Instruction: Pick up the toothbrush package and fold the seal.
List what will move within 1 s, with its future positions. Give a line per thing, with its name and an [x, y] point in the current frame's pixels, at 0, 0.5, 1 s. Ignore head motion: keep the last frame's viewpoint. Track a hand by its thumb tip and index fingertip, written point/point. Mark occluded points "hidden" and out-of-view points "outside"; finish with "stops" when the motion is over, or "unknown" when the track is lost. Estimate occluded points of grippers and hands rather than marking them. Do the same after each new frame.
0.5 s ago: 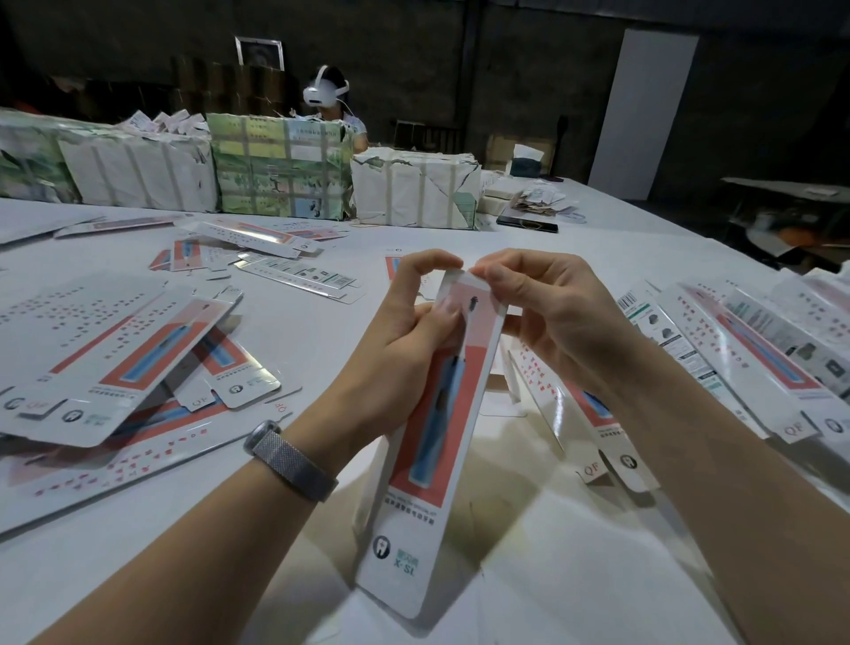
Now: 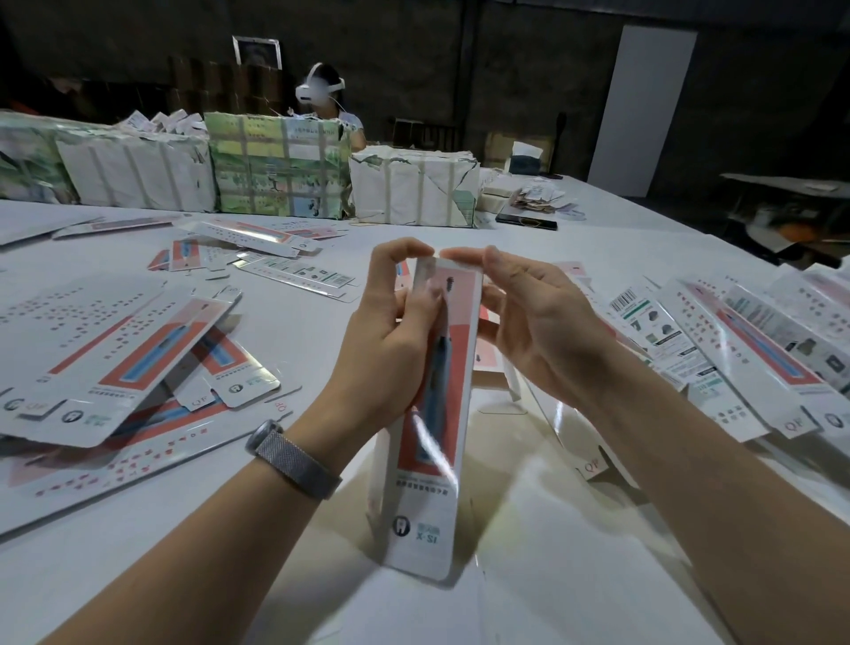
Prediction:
white and red toothbrush box: [432, 412] [486, 350] outside
left hand: [432, 273]/[434, 259] [428, 256]/[448, 230] [440, 281]/[463, 267]
right hand: [482, 250]/[438, 257] [426, 327]/[455, 234] [789, 281]/[811, 248]

